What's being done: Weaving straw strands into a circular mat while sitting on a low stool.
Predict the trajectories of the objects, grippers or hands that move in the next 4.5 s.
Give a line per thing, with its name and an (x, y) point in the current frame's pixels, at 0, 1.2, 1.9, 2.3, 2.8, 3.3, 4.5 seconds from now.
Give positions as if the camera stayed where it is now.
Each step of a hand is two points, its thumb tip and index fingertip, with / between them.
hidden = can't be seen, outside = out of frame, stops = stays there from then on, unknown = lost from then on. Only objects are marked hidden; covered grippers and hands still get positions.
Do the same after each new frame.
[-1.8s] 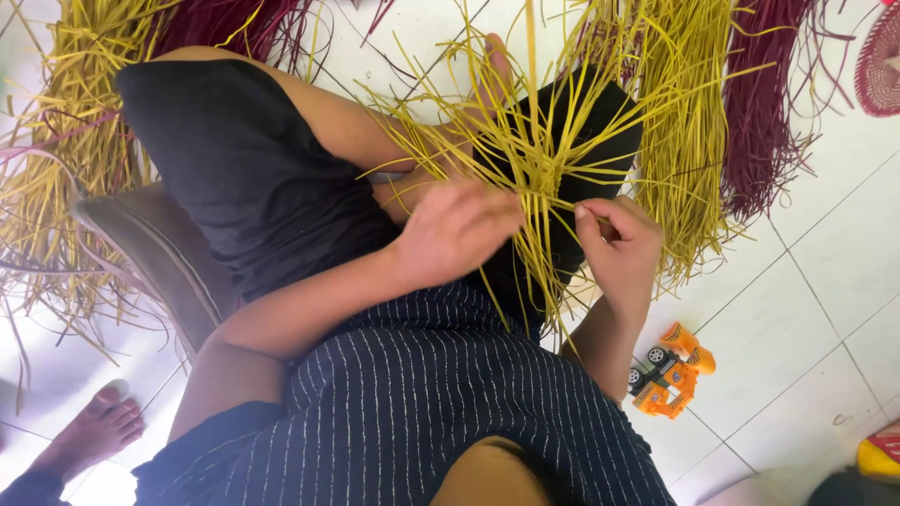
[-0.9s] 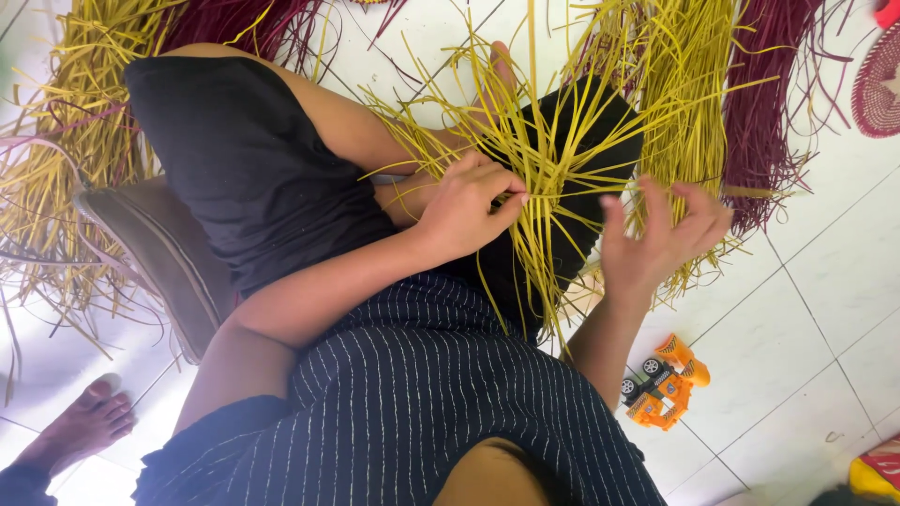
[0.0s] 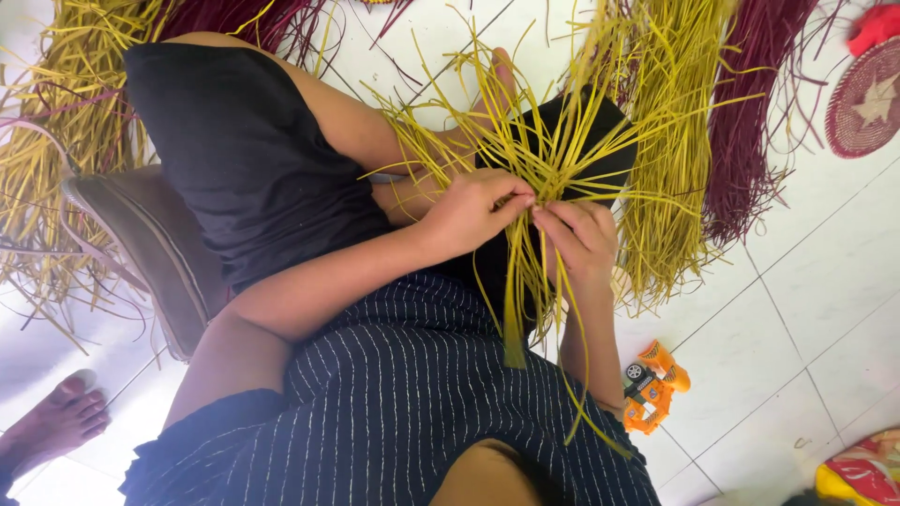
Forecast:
right hand: (540, 215)/(533, 210) (544, 195)/(544, 192) (544, 208)/(536, 206) (549, 195)/(560, 186) (551, 219)/(550, 214) (524, 238)/(526, 256) (506, 227)/(522, 256)

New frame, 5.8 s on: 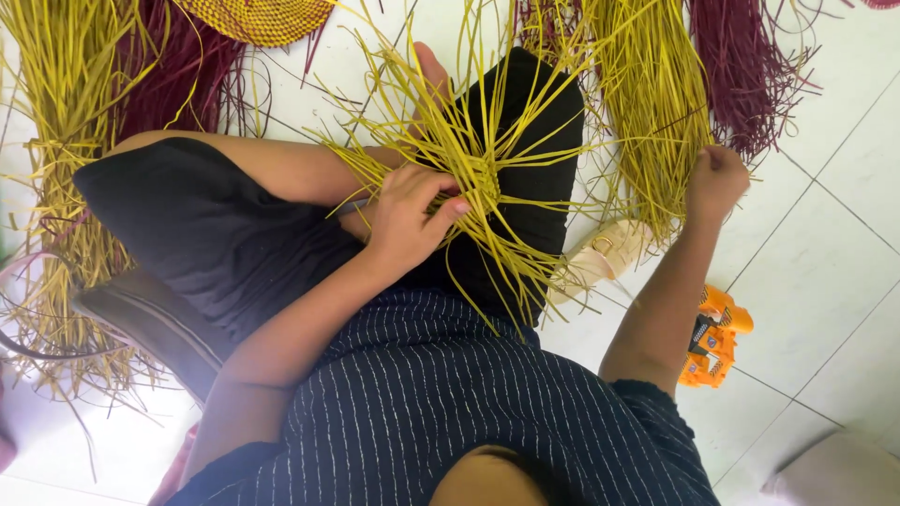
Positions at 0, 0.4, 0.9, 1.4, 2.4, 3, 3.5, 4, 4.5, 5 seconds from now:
yellow straw strand: hidden hidden (688, 123) (715, 54) (419, 219) (392, 190) (382, 191) hidden hidden hidden
left hand: (465, 207)/(454, 195) (447, 201)/(442, 191) (443, 205)/(442, 194) (436, 203)/(438, 195) (410, 249)/(444, 208) (463, 183)/(464, 178) (466, 186)/(472, 186) (466, 201)/(475, 194) (479, 203)/(481, 202) (468, 189)/(471, 193)
right hand: (706, 153)/(704, 147) (676, 125)/(682, 120) (697, 113)/(703, 114) (734, 134)/(738, 140) (504, 175)/(507, 180) (509, 174)/(511, 181) (494, 201)/(486, 187) (477, 194)/(478, 197) (487, 187)/(486, 186) (482, 202)/(478, 205)

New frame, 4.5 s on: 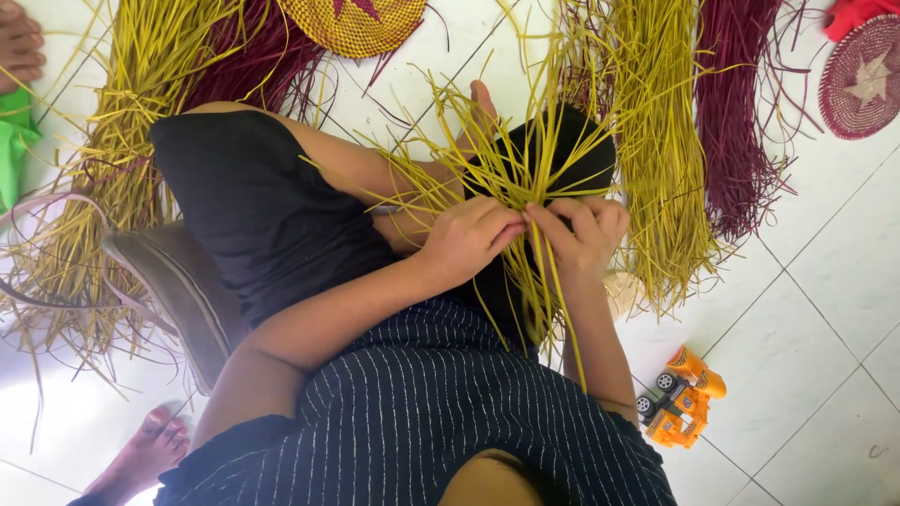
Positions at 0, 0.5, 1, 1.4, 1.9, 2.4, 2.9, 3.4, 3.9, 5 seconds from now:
yellow straw mat in progress: (530, 202) (524, 204) (525, 200) (521, 203) (521, 207) (513, 199) (545, 203) (551, 203) (541, 216) (549, 220)
short straw scrap: hidden hidden hidden hidden hidden hidden (677, 342) (647, 335) (620, 330) hidden
left hand: (518, 223)/(520, 223) (510, 209)/(512, 213) (510, 219)/(511, 214) (511, 209)/(504, 215) (514, 213)/(504, 210) (511, 198)/(493, 217) (545, 215)/(538, 222) (553, 217)/(537, 223) (543, 192)/(516, 228) (545, 226)/(519, 236)
right hand: (530, 209)/(528, 209) (522, 223)/(519, 224) (527, 210)/(522, 212) (518, 250)/(518, 251) (504, 248)/(517, 274) (549, 269)/(550, 248) (752, 314)/(754, 302) (577, 270)/(592, 255) (535, 271)/(545, 258) (666, 205)/(670, 203)

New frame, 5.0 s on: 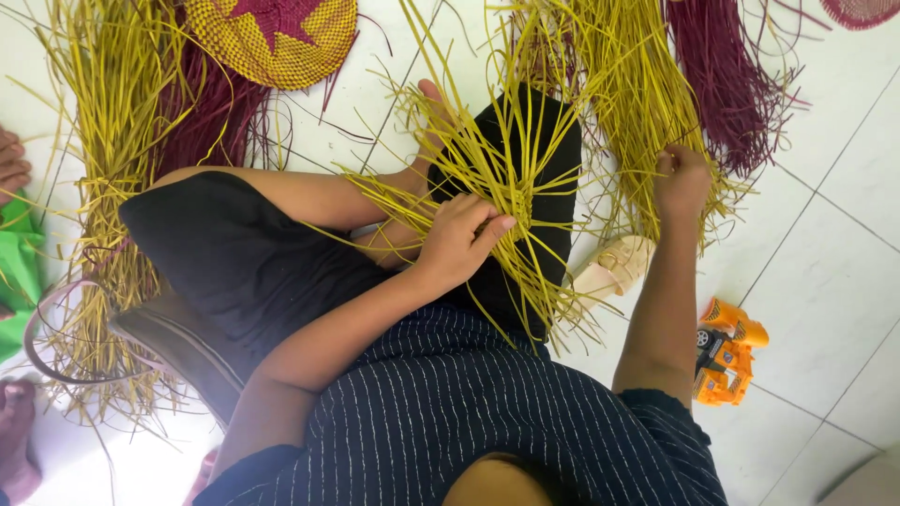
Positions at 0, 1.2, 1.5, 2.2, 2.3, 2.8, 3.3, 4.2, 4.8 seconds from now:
yellow straw mat in progress: (515, 208) (494, 221) (499, 220) (506, 208) (506, 206) (505, 208) (500, 209) (496, 209) (493, 199)
yellow straw strand: (658, 148) (479, 246) (379, 234) (378, 241) (377, 240) (379, 250) (376, 244) (383, 262) hidden
left hand: (511, 216)/(490, 231) (496, 295)/(499, 287) (474, 219)/(471, 199) (494, 217)/(498, 214) (494, 217)/(497, 214) (494, 213)/(498, 211) (492, 218)/(488, 220) (487, 222)/(475, 231) (493, 210)/(489, 216)
right hand: (661, 153)/(666, 150) (524, 212)/(516, 208) (529, 202)/(526, 202) (505, 218)/(511, 215) (505, 212)/(509, 209) (502, 226)/(501, 231) (507, 208)/(515, 205) (483, 249)/(509, 272) (664, 252)/(662, 240)

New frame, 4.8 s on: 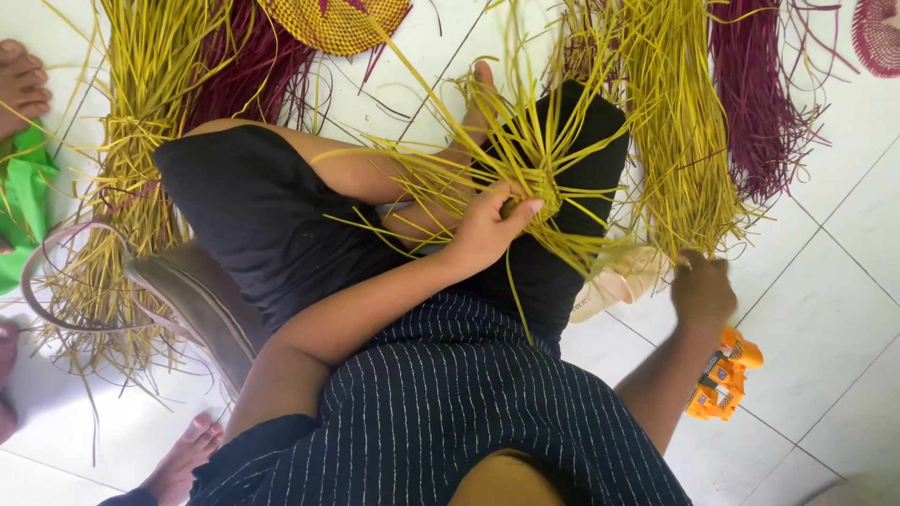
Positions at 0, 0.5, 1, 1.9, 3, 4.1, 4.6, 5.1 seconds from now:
yellow straw mat in progress: (537, 193) (547, 199) (550, 200) (549, 203) (544, 209) (545, 178) stops
left hand: (535, 204)/(529, 209) (554, 213)/(545, 212) (540, 216)/(547, 206) (541, 235)/(543, 230) (549, 206)/(544, 220) (492, 199)/(482, 203) (531, 186)/(535, 183) (523, 213)/(518, 212)
right hand: (683, 267)/(681, 255) (569, 226)/(568, 210) (548, 216)/(547, 214) (518, 232)/(519, 218) (546, 249)/(548, 253) (528, 209)/(541, 215) stops

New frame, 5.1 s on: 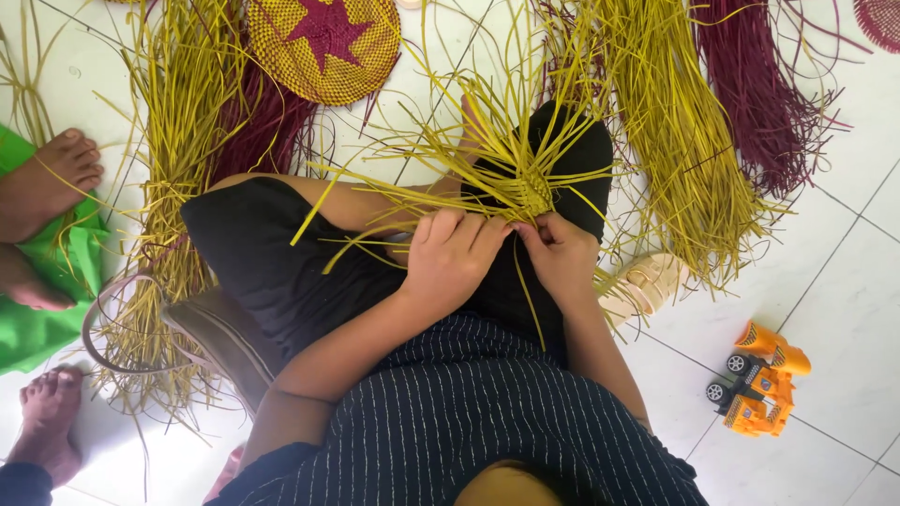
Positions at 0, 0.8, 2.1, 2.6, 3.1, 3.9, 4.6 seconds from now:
left hand: (502, 225)/(498, 225) (508, 219)/(506, 210) (511, 215)/(509, 205) (510, 219)/(513, 211) (511, 222)/(516, 215) stops
right hand: (518, 223)/(532, 228) (517, 223)/(531, 230) (523, 265)/(506, 260) (528, 232)/(535, 230) (528, 254)/(528, 252) (535, 246)/(534, 244) (533, 237)/(536, 237)

